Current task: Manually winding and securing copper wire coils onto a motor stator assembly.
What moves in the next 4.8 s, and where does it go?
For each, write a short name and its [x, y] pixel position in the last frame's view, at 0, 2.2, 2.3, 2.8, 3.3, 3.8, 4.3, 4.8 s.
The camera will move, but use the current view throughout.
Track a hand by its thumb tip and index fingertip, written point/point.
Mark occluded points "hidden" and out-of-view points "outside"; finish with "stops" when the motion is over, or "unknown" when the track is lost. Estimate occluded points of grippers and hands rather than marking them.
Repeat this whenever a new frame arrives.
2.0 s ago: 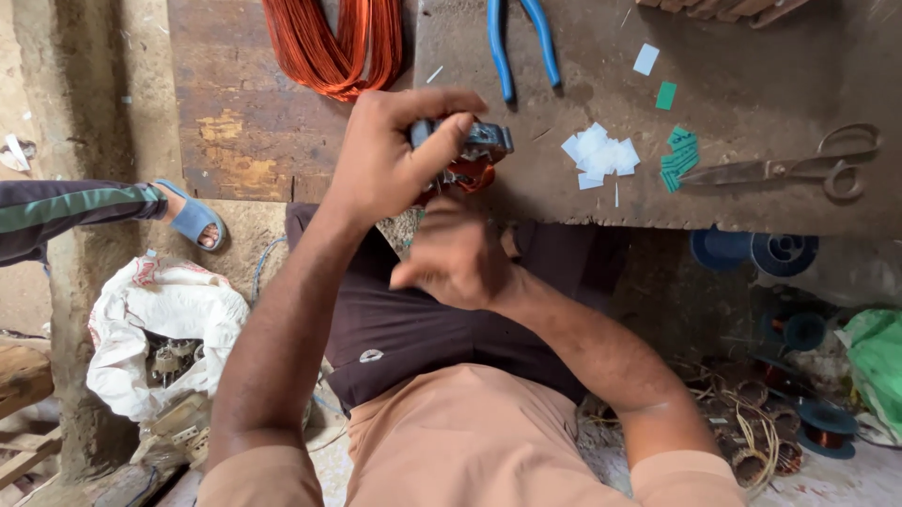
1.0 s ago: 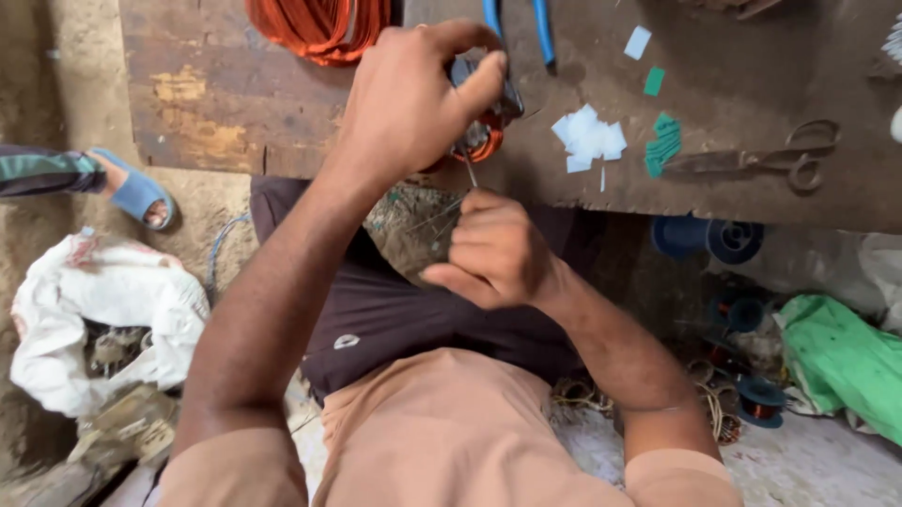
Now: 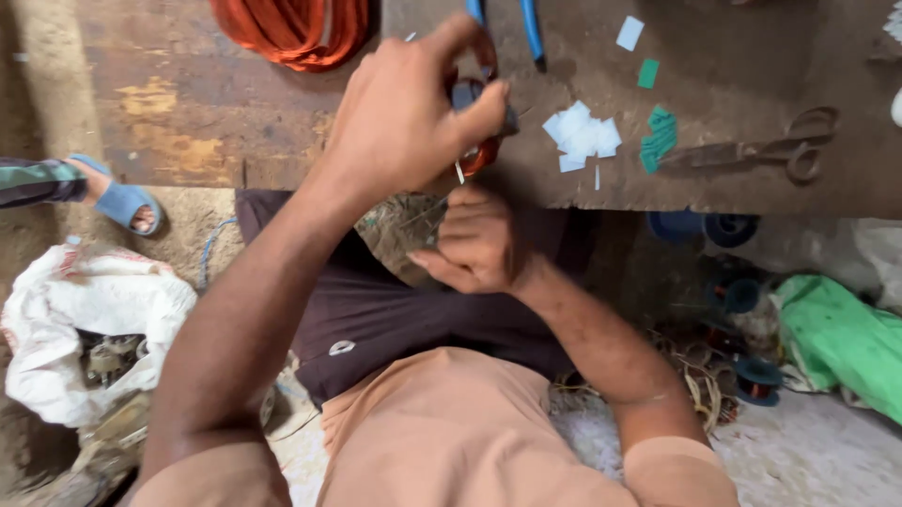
motor stator with copper windings: [474, 124] [421, 166] stops
red-handled screwdriver: [461, 176] [574, 69] stops
small copper wire coil: hidden hidden [215, 31] [391, 290] [454, 287] [477, 307] [465, 303] [471, 253]
right hand: [414, 246]/[464, 254] [510, 139]/[517, 134] [518, 136]/[523, 133] [428, 312]/[410, 257] [474, 293]/[468, 273] [588, 337]/[573, 332] [594, 302]/[584, 321] [566, 256]/[547, 246]

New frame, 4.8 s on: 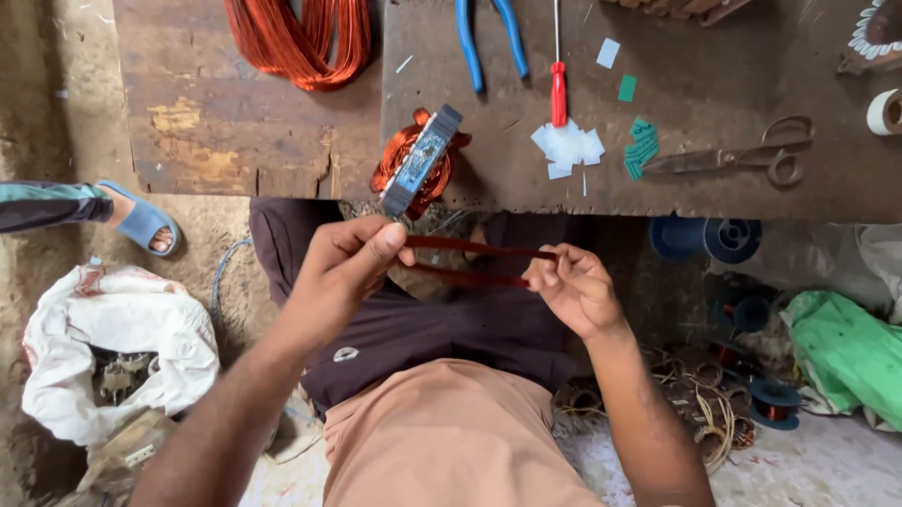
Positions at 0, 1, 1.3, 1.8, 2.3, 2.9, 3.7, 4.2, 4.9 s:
motor stator with copper windings: [420, 162] [420, 162] [420, 162] [420, 162] [420, 162] [399, 163] [393, 159] stops
small copper wire coil: [472, 261] [463, 244] [475, 255] [494, 261] [513, 272] [463, 203] [441, 156] [444, 151] [441, 148]
left hand: [396, 235]/[408, 268] [450, 273]/[450, 279] [461, 280]/[463, 277] [463, 286]/[478, 277] [452, 276]/[462, 253] [364, 158]/[376, 147] [373, 138]/[370, 133] [376, 127]/[372, 123] [387, 149]/[389, 132]
right hand: [566, 262]/[547, 253] [461, 289]/[459, 276] [474, 300]/[474, 282] [490, 309]/[485, 297] [509, 312]/[505, 295] [459, 229]/[470, 220] [429, 175]/[435, 169] stops

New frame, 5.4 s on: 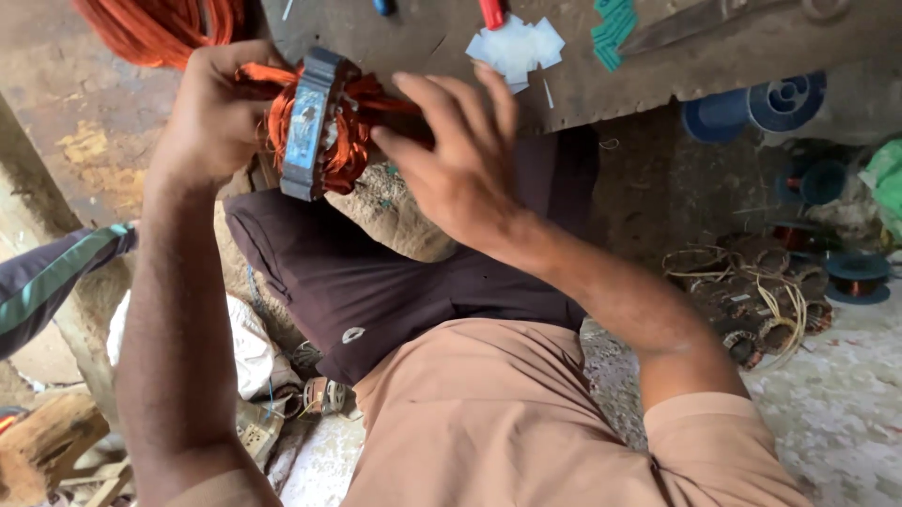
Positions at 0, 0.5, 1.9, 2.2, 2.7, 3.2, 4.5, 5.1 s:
motor stator with copper windings: [316, 124] [321, 134] [339, 131] [343, 133] [338, 130] [328, 125] [367, 117] [372, 118]
small copper wire coil: [381, 101] [393, 125] [398, 105] [402, 107] [403, 102] [394, 100] [383, 157] [404, 158]
left hand: [310, 102]/[312, 85] [296, 123]/[256, 85] [247, 123]/[246, 125] [310, 107]/[299, 79] [323, 100]/[315, 99] [317, 96]/[305, 90] [248, 87]/[246, 72] [324, 88]/[325, 81]
right hand: [400, 143]/[387, 127] [527, 149]/[541, 115] [393, 141]/[395, 132] [396, 141]/[389, 123] [401, 136]/[394, 120] [413, 147]/[382, 134] [431, 116]/[409, 123] [427, 137]/[435, 106]

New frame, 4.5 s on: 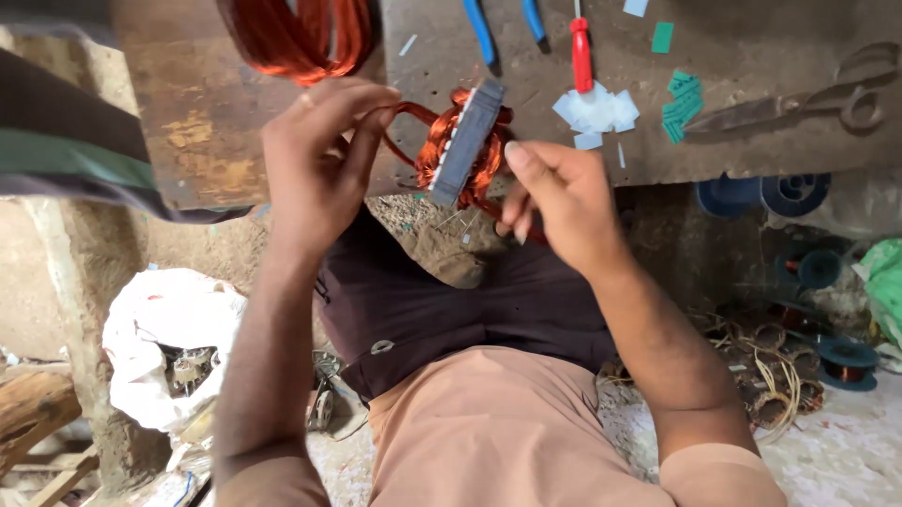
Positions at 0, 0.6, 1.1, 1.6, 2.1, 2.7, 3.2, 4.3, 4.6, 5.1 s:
motor stator with copper windings: [467, 144] [457, 144] [440, 150] [443, 151] [436, 152] [440, 151] [447, 145] [473, 153] stops
small copper wire coil: [472, 180] [484, 181] [485, 188] [492, 187] [488, 189] [489, 189] [487, 194] [562, 158] stops
left hand: [370, 100]/[374, 88] [421, 111]/[423, 106] [377, 153]/[381, 161] [415, 157]/[432, 135] [411, 166]/[438, 142] [423, 154]/[421, 125] [423, 134]/[444, 109] [540, 241]/[545, 223] [543, 258]/[544, 241] [358, 102]/[362, 112]
right hand: [523, 152]/[498, 155] [499, 168]/[517, 144] [490, 181]/[494, 166] [495, 181]/[491, 166] [486, 179]/[493, 178] [485, 177]/[485, 169] [494, 196]/[480, 176] [560, 248]/[567, 223] [555, 260]/[566, 240] [507, 184]/[511, 171]

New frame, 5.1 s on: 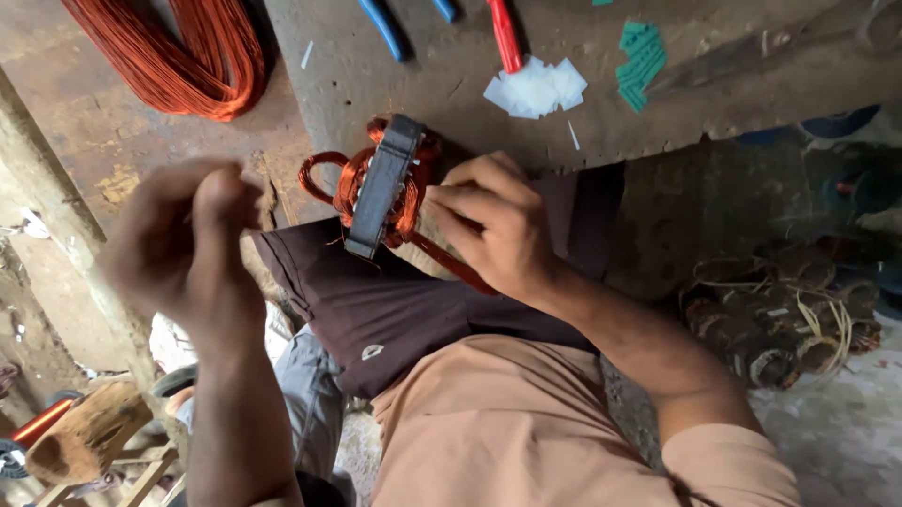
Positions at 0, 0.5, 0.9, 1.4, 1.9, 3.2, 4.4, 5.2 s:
motor stator with copper windings: [382, 187] [385, 188] [381, 185] [378, 185] [379, 188] [361, 115] [313, 197] [313, 197]
small copper wire coil: [420, 239] [422, 235] [419, 237] [420, 236] [430, 239] [465, 193] [476, 180] [592, 174]
left hand: [217, 181]/[232, 185] [311, 135]/[309, 132] [356, 136]/[356, 129] [369, 154]/[365, 145] [307, 120]/[299, 114] [337, 79]/[321, 70] [292, 56]/[323, 38] [645, 131]/[597, 123]
right hand: [437, 204]/[437, 190] [430, 209]/[433, 200] [425, 206]/[429, 194] [439, 234]/[419, 207] [467, 244]/[463, 221] [571, 254]/[555, 230] [603, 213]/[610, 200] [485, 222]/[461, 199]

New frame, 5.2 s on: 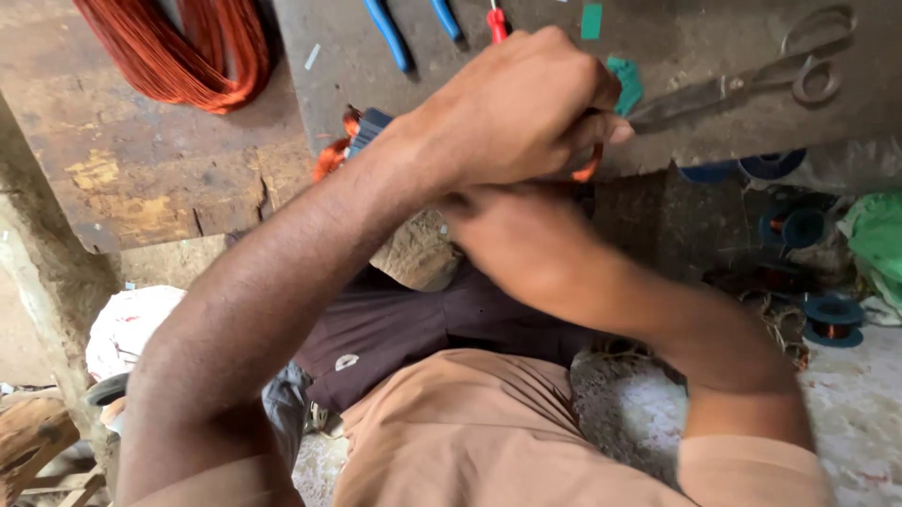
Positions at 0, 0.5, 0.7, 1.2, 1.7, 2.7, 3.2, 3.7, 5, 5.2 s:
motor stator with copper windings: [359, 141] [359, 141] [359, 141] [359, 141] [359, 141] [358, 174] [355, 172] [362, 172] [351, 173] [354, 172]
small copper wire coil: [578, 173] [481, 192] [515, 154] [483, 111] [452, 195] [427, 170] [416, 160] [418, 158] [398, 147] [398, 146]
left hand: [626, 133]/[584, 127] [610, 126]/[570, 114] [591, 61]/[557, 69] [545, 39]/[531, 38] outside/[289, 20] [358, 178]/[355, 160] [356, 166]/[350, 145] [356, 165]/[354, 151] [283, 133]/[297, 119] [303, 145]/[310, 127]
right hand: [479, 214]/[459, 192] [527, 220]/[520, 212] [502, 167]/[490, 151] [495, 136]/[478, 124] [422, 223]/[414, 214] [412, 195]/[411, 192] [413, 189]/[417, 186] [408, 195]/[429, 202] [418, 170]/[420, 168] [420, 159]/[429, 169]

